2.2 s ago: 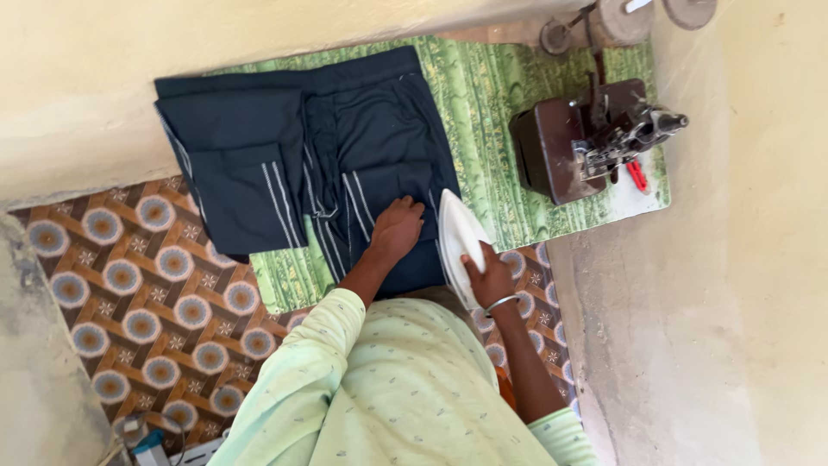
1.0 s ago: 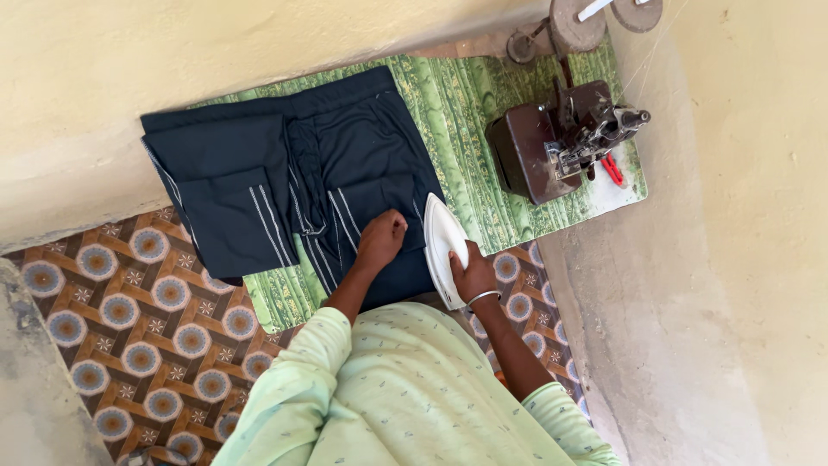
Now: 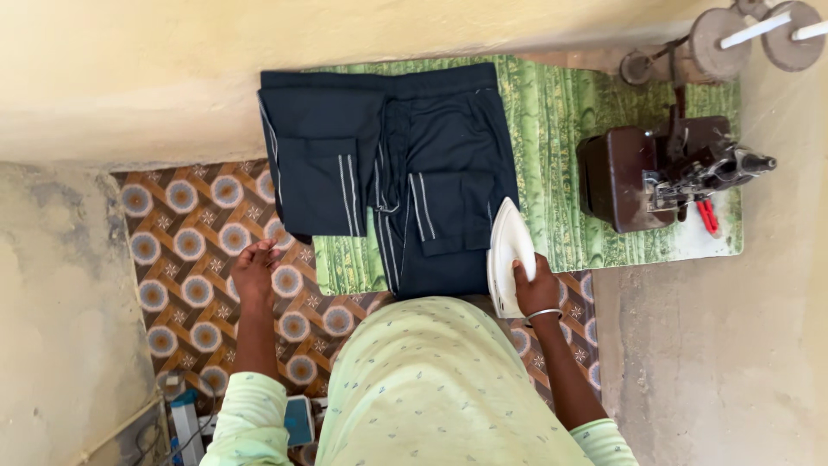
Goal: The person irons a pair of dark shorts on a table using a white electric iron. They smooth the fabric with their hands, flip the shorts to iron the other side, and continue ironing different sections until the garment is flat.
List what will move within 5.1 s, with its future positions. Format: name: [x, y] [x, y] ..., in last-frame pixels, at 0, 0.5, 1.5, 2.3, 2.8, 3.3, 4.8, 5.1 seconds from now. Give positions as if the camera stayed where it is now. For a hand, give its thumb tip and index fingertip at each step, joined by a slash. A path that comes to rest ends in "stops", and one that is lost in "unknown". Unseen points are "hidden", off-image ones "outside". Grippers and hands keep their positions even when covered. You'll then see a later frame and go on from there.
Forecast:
white electric iron: [511, 256] [510, 254] [505, 236] [457, 209] [503, 201] [455, 213] [490, 187] [485, 200]
dark navy shorts with white piping: [392, 168] [392, 168] [383, 153] [385, 160] [383, 161] [394, 145] [385, 159] [385, 159]
left hand: [264, 243]/[269, 244] [303, 233]/[296, 236] [433, 230]/[418, 222] [422, 243]/[413, 238] [413, 229]/[403, 223] [434, 238]/[424, 167] [419, 254]/[411, 175] [420, 251]/[412, 174]
right hand: [514, 262]/[528, 255] [515, 260]/[527, 254] [505, 251]/[508, 244] [457, 209]/[470, 203] [496, 203]/[510, 201] [452, 217]/[463, 210] [496, 183]/[507, 187] [480, 206]/[497, 198]

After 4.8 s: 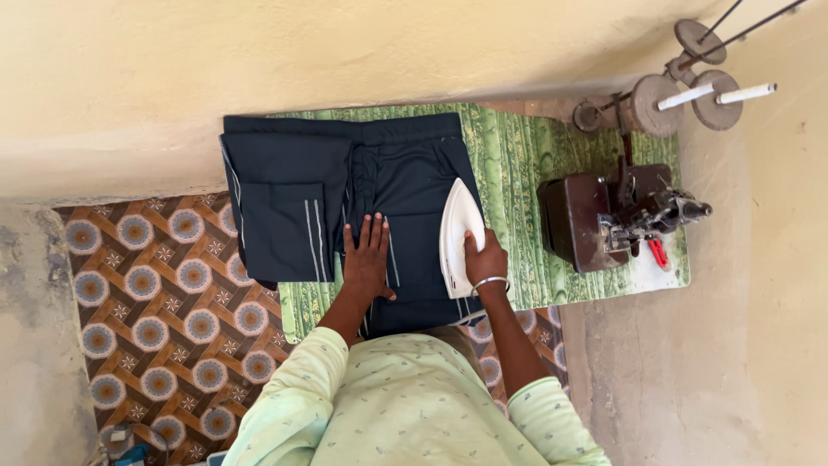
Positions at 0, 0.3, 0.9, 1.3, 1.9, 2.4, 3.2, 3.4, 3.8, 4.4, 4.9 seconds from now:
white electric iron: [461, 236] [457, 249] [441, 254] [455, 241] [448, 240] [457, 302] [475, 326] [475, 311] [474, 277] [454, 270] [442, 270]
left hand: [392, 301]/[383, 223] [392, 298]/[385, 221] [392, 300]/[385, 221] [393, 302]/[384, 223] [388, 298]/[385, 246] [388, 315]/[379, 264] [398, 246]/[388, 206] [400, 242]/[389, 199] [400, 272]/[396, 233] [392, 297]/[398, 238] [385, 310]/[397, 236]
right hand: [466, 232]/[477, 235] [452, 256]/[467, 247] [444, 256]/[457, 249] [459, 242]/[472, 240] [460, 259]/[468, 242] [460, 293]/[480, 297] [482, 325]/[499, 332] [476, 317]/[494, 318] [476, 281]/[489, 285] [450, 272]/[467, 275] [437, 272]/[456, 274]

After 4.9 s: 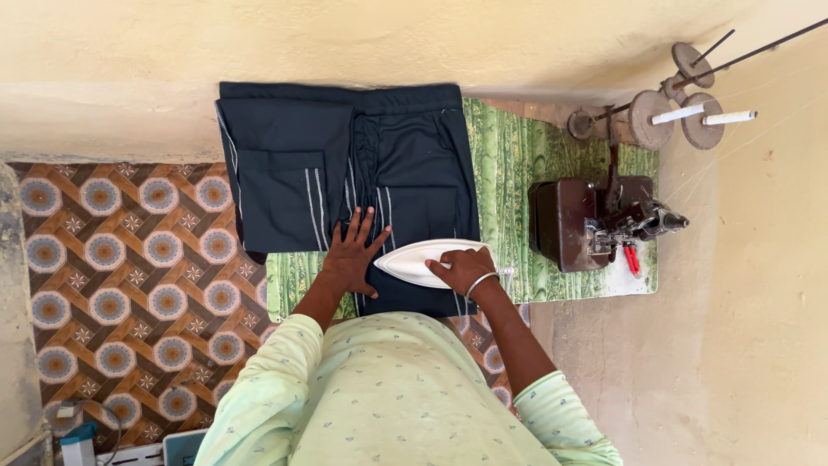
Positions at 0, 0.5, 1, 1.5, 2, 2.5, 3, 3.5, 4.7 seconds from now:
white electric iron: [431, 263] [431, 263] [430, 262] [426, 260] [427, 259] [437, 261] [430, 265] [439, 266] [452, 270]
left hand: [372, 299]/[389, 227] [371, 301]/[388, 227] [372, 301]/[388, 226] [372, 299]/[387, 224] [372, 298]/[388, 223] [371, 297]/[388, 222] [369, 300]/[386, 224] [369, 301]/[386, 233] [360, 314]/[384, 236]
right hand: [427, 264]/[444, 268] [427, 261]/[445, 270] [426, 260]/[446, 269] [424, 257]/[446, 265] [423, 256]/[445, 263] [433, 258]/[457, 272] [425, 261]/[449, 275] [437, 263]/[458, 270] [450, 269]/[468, 267]

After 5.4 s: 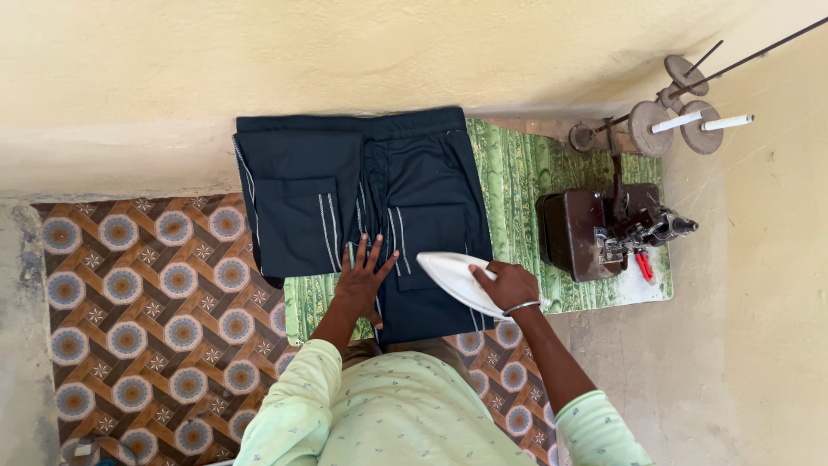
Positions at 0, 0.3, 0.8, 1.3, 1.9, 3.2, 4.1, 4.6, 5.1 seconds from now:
white electric iron: [463, 281] [443, 262] [425, 244] [455, 223] [474, 229] [614, 167] [592, 138] [581, 146] [570, 148]
left hand: [377, 331]/[396, 251] [383, 320]/[396, 251] [407, 286]/[393, 257] [404, 289]/[389, 258] [405, 285]/[389, 254] [415, 313]/[405, 271] [414, 338]/[402, 295] stops
right hand: [470, 269]/[486, 275] [449, 261]/[456, 274] [427, 247]/[437, 251] [462, 233]/[474, 239] [475, 239]/[488, 241] [565, 206]/[573, 197] [545, 167]/[559, 167] [537, 172]/[551, 171] [528, 182]/[546, 180]

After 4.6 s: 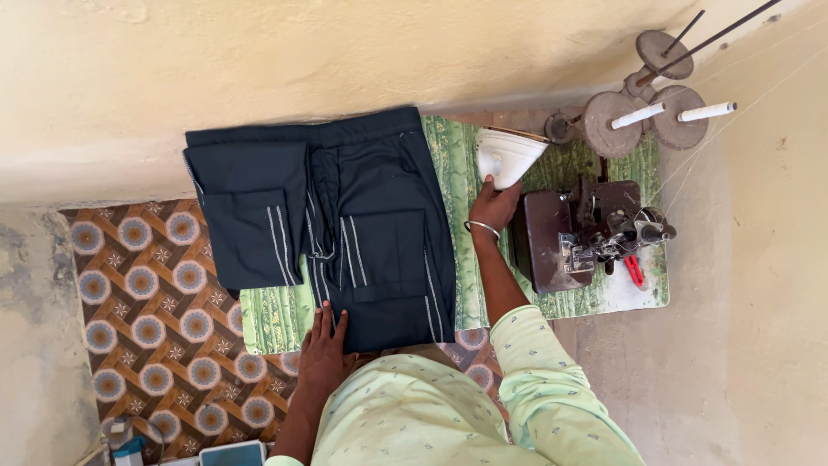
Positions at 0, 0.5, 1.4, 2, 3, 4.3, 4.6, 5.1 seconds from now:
white electric iron: [507, 155] [505, 154] [488, 150] stops
dark navy shorts with white piping: [326, 223] [326, 223] [326, 223] [329, 217] [334, 251] [211, 234] [203, 285] [217, 457]
left hand: [356, 354]/[343, 309] [354, 355]/[342, 309] [230, 228]/[212, 194] [232, 236]/[230, 216] [169, 459]/[168, 450] [235, 255]/[235, 236] [162, 329]/[174, 319] outside
right hand: [488, 176]/[506, 174] [484, 186]/[507, 182] [373, 302]/[377, 266] [375, 291]/[373, 273] [475, 414]/[482, 413] [219, 313]/[217, 283] [263, 335]/[262, 325] [328, 375]/[313, 340]

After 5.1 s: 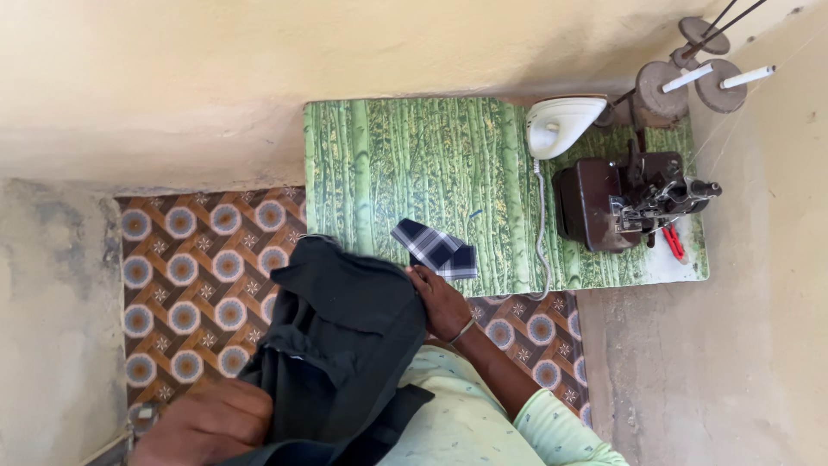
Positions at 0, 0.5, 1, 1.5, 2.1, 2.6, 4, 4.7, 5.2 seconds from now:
dark navy shorts with white piping: [339, 349] [373, 351] [429, 330] [432, 317] [397, 182] [401, 185] [396, 176] stops
left hand: outside/[245, 461] [276, 372]/[259, 383] [308, 357]/[313, 346] [260, 343]/[259, 343] [354, 258]/[349, 221] [369, 258]/[366, 237] [391, 188]/[398, 180] [396, 191]/[398, 177] [392, 187]/[393, 183]
right hand: [416, 305]/[408, 266] [503, 344]/[487, 328] [568, 326]/[558, 316] [619, 315]/[616, 305] [475, 231]/[491, 200] [467, 274]/[480, 241] [402, 199]/[435, 166] stops

